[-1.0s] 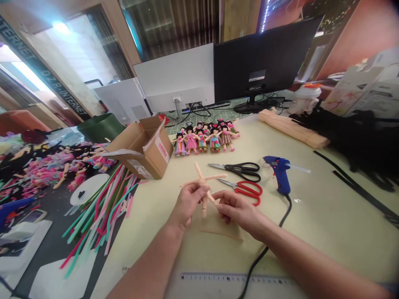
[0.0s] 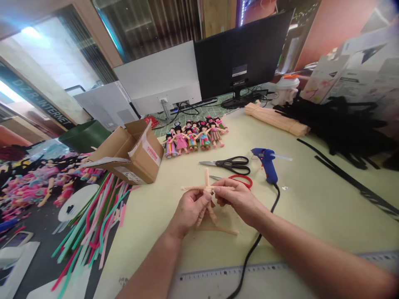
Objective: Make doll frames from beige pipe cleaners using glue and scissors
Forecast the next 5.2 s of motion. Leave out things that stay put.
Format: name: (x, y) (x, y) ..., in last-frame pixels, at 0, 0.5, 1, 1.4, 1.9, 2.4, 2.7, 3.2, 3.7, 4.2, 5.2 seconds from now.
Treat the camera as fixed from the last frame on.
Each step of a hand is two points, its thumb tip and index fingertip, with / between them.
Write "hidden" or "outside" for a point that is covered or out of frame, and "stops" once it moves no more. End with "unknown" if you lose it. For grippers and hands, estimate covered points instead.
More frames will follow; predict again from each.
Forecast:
beige pipe cleaner doll frame: (207, 193) (206, 193) (200, 186) (203, 183) (200, 181) (200, 181) (200, 182) (202, 183) (198, 184) (198, 183) (204, 188)
left hand: (211, 193)/(214, 193) (207, 191)/(211, 195) (200, 186)/(203, 186) (208, 194)/(209, 191) (206, 193)/(206, 187) (207, 195)/(207, 185) (208, 195)/(208, 186) (208, 197)/(208, 186) (203, 189)/(204, 190) (204, 190)/(203, 190) (198, 185)/(206, 187)
right hand: (213, 188)/(213, 191) (215, 187)/(216, 191) (208, 200)/(210, 203) (210, 193)/(213, 199) (210, 194)/(212, 201) (211, 193)/(212, 201) (211, 192)/(211, 201) (211, 193)/(213, 203) (211, 192)/(209, 202) (210, 199)/(209, 205) (204, 198)/(214, 210)

